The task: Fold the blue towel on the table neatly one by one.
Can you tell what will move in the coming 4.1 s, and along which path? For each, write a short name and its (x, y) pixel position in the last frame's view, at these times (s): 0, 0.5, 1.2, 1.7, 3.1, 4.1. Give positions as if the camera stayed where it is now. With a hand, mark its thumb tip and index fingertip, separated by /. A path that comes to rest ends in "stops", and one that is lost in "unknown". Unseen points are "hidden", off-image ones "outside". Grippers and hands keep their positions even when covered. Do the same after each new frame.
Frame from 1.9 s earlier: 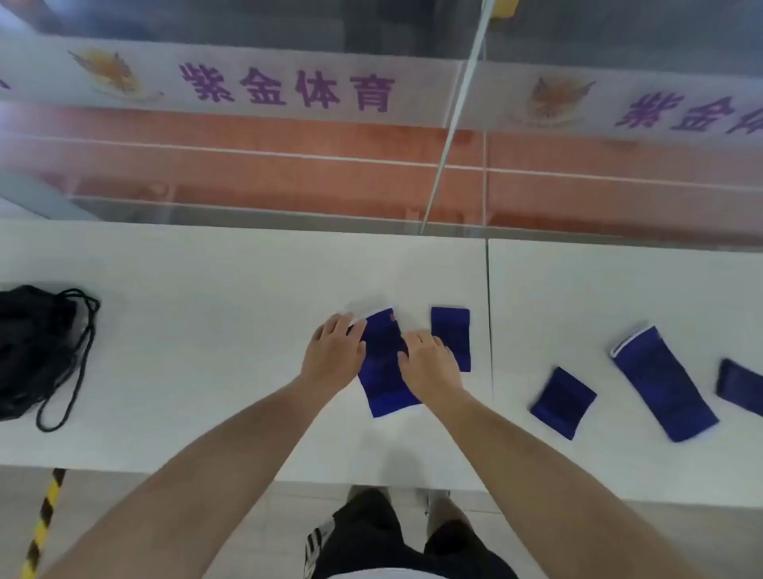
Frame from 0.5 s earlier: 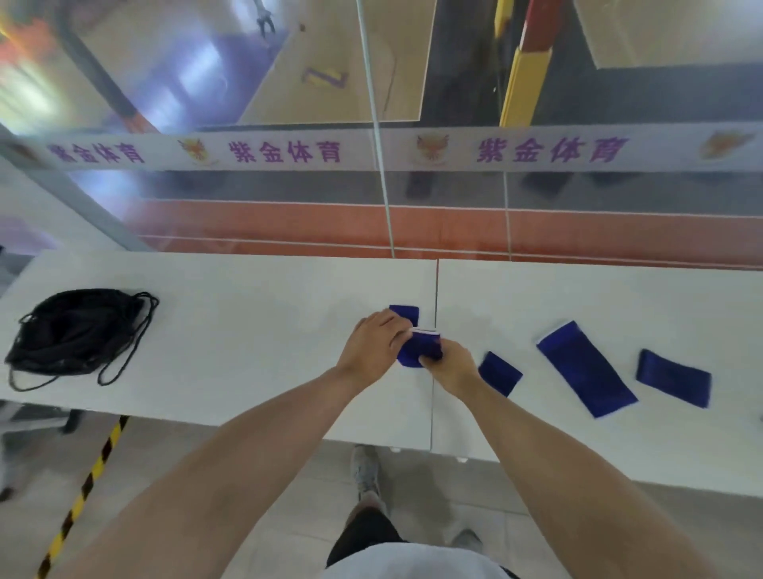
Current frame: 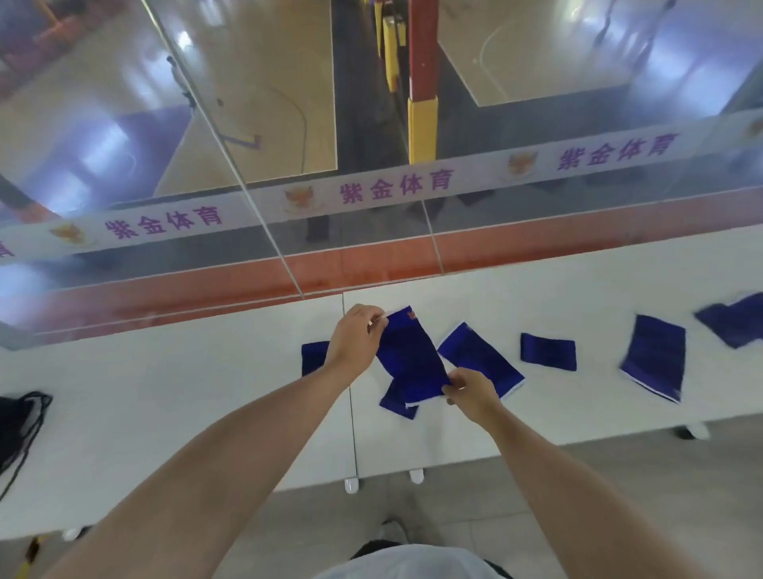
large blue cloth with white trim: (410, 356) (481, 365) (485, 360) (481, 364) (482, 367) (488, 382)
large blue cloth with white trim: (482, 359) (482, 359) hidden hidden (479, 349) (488, 379)
left hand: (381, 317)/(382, 316) (440, 332)/(442, 339) (452, 328)/(455, 333) (450, 330)/(452, 337) (463, 354)/(464, 344) (500, 410)/(500, 403)
right hand: (449, 391)/(446, 394) (528, 378)/(523, 378) (525, 374)/(525, 376) (518, 379)/(521, 381) (515, 406)/(503, 390) (536, 425)/(513, 401)

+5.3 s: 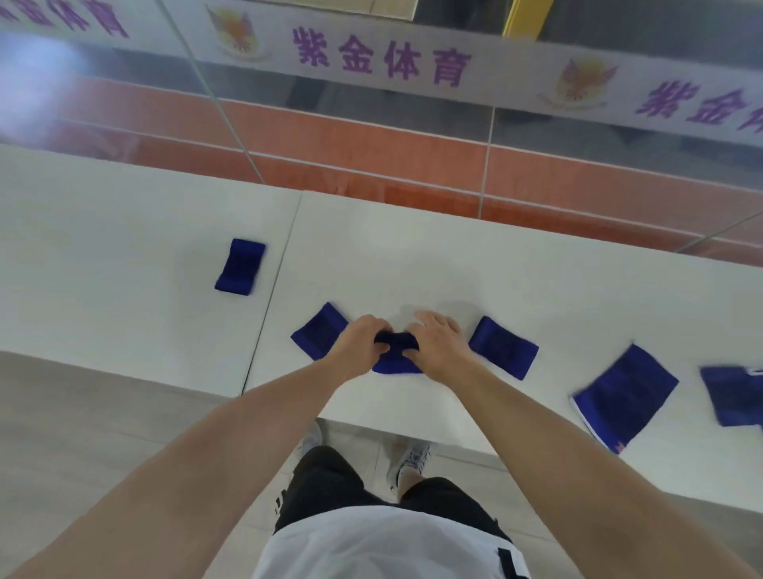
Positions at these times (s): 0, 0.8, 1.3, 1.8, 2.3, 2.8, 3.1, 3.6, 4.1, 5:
large blue cloth with white trim: (397, 352) (186, 277) (179, 278) (162, 277) stops
large blue cloth with white trim: (397, 350) (186, 275) (179, 276) (163, 274) stops
small narrow blue cloth: (241, 266) (241, 266) (241, 266) (248, 265) (259, 278) (326, 326) (354, 347) (444, 329) (502, 354) (487, 353)
left hand: (381, 342)/(389, 340) (148, 279)/(153, 274) (159, 267)/(164, 258) (245, 297)/(253, 283) (255, 304)/(254, 304) (300, 352)/(305, 350) (327, 312)/(344, 295) (439, 295)/(441, 292) (486, 332)/(477, 334) (472, 340)/(468, 335)
right hand: (407, 347)/(407, 330) (193, 265)/(202, 261) (237, 295)/(234, 305) (329, 345)/(325, 350) (324, 340)/(320, 352) (330, 333)/(332, 330) (359, 344)/(356, 337) (444, 345)/(447, 341) (525, 363)/(530, 373) (514, 362)/(519, 361)

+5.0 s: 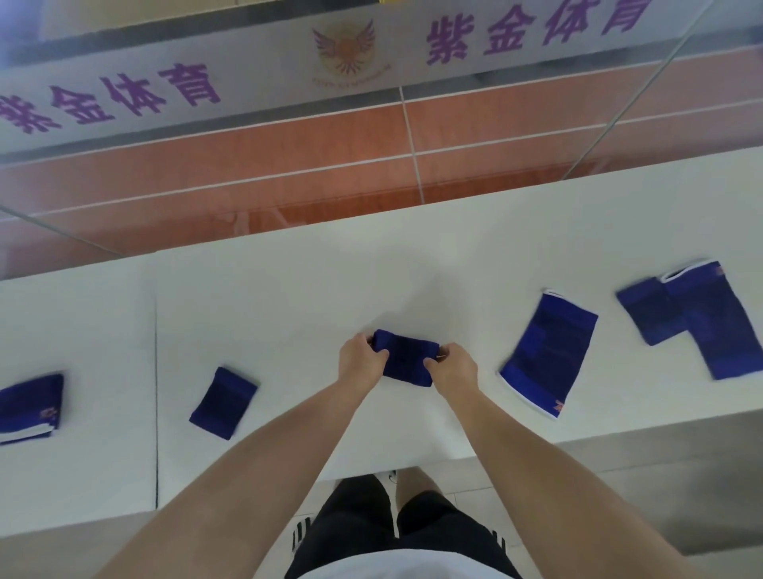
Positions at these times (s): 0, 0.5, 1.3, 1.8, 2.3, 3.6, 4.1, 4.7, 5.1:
small narrow blue cloth: (405, 357) (333, 359) (330, 359) (328, 359) (322, 360) (105, 393) (81, 400) (94, 396) (94, 396)
small narrow blue cloth: (405, 355) (334, 357) (331, 356) (329, 356) (322, 358) (106, 390) (82, 397) (95, 394) (95, 394)
small square blue cloth: (223, 402) (223, 402) (223, 402) (223, 402) (223, 402) (223, 402) (217, 405) (230, 398) (326, 390)
left hand: (382, 353)/(378, 347) (314, 347)/(314, 332) (318, 366)/(319, 351) (330, 390)/(327, 371) (312, 387)/(319, 369) (78, 389)/(80, 376) (121, 379)/(128, 375) (211, 397)/(220, 373) (304, 390)/(300, 395)
right hand: (430, 360)/(437, 355) (357, 395)/(341, 368) (359, 405)/(342, 374) (374, 399)/(356, 378) (329, 360)/(326, 343) (142, 388)/(148, 386) (222, 393)/(240, 370) (240, 395)/(245, 390) (348, 392)/(345, 393)

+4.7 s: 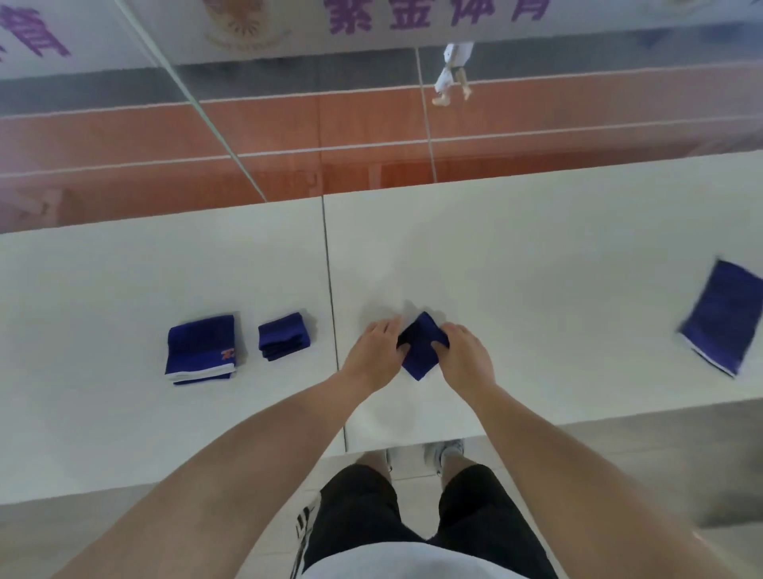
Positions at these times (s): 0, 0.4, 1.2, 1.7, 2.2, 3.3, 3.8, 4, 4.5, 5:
small square blue cloth: (422, 345) (554, 339) outside outside outside outside outside outside outside (642, 406)
small square blue cloth: outside outside outside outside outside outside outside outside outside (604, 382)
left hand: (404, 343)/(404, 321) (519, 337)/(519, 341) outside outside outside outside outside outside outside/(742, 320) (565, 378)/(561, 365)
right hand: (438, 342)/(438, 338) (569, 341)/(563, 342) outside outside outside outside outside outside outside (613, 372)/(601, 366)

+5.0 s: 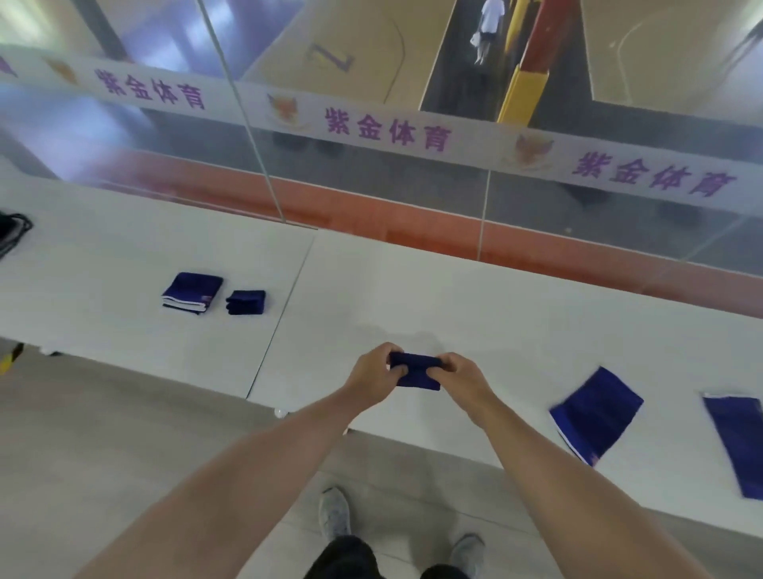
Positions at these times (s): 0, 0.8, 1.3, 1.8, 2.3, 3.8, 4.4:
small square blue cloth: (416, 370) (307, 329) (292, 316) (293, 313) stops
small square blue cloth: (416, 368) (308, 328) (293, 315) (294, 312) (292, 308) stops
left hand: (401, 367)/(402, 359) (293, 318)/(291, 317) (258, 307)/(255, 296) (252, 314)/(258, 297) (263, 307)/(269, 292) (570, 402)/(574, 402) (544, 430)/(554, 424)
right hand: (433, 371)/(429, 368) (306, 326)/(312, 317) (289, 309)/(297, 304) (284, 316)/(294, 300) (287, 309)/(296, 296) (642, 447)/(636, 455) (605, 450)/(602, 453)

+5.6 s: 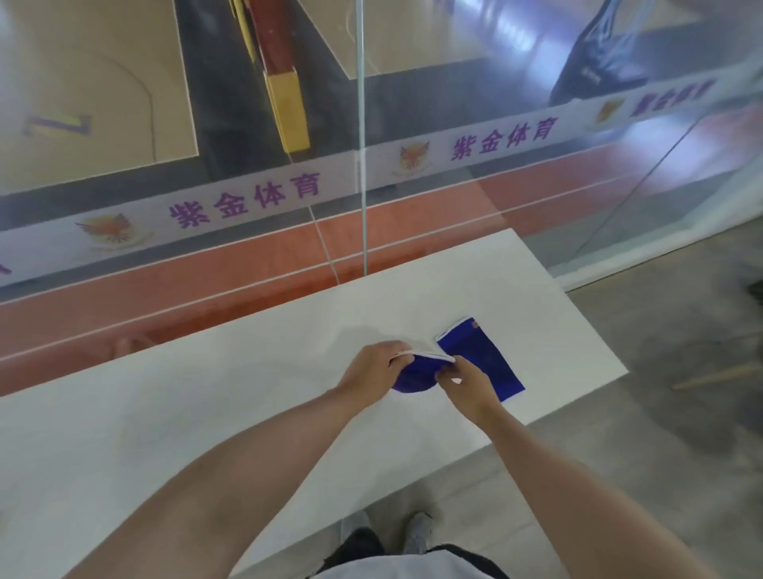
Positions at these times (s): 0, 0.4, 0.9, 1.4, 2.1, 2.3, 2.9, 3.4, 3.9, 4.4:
large blue cloth with white trim: (420, 371) (443, 343) (490, 350) (489, 351) (485, 356) (484, 358) (456, 338) (457, 336) (468, 346) (464, 350)
large blue cloth with white trim: (483, 358) (483, 358) hidden hidden hidden hidden hidden (445, 313) (459, 348) (455, 354)
left hand: (406, 355)/(412, 363) (431, 302)/(438, 305) (450, 318)/(455, 324) (449, 320)/(452, 326) (456, 337)/(444, 327) (457, 342)/(446, 332) (431, 315)/(427, 312) (433, 316)/(432, 310) (453, 364)/(453, 356) (452, 374)/(454, 366)
right hand: (439, 373)/(441, 371) (451, 375)/(452, 376) (511, 368)/(515, 377) (512, 371)/(521, 379) (510, 368)/(515, 368) (504, 364)/(509, 360) (464, 381)/(454, 357) (469, 391)/(458, 364) (476, 398)/(467, 372) (482, 406)/(473, 377)

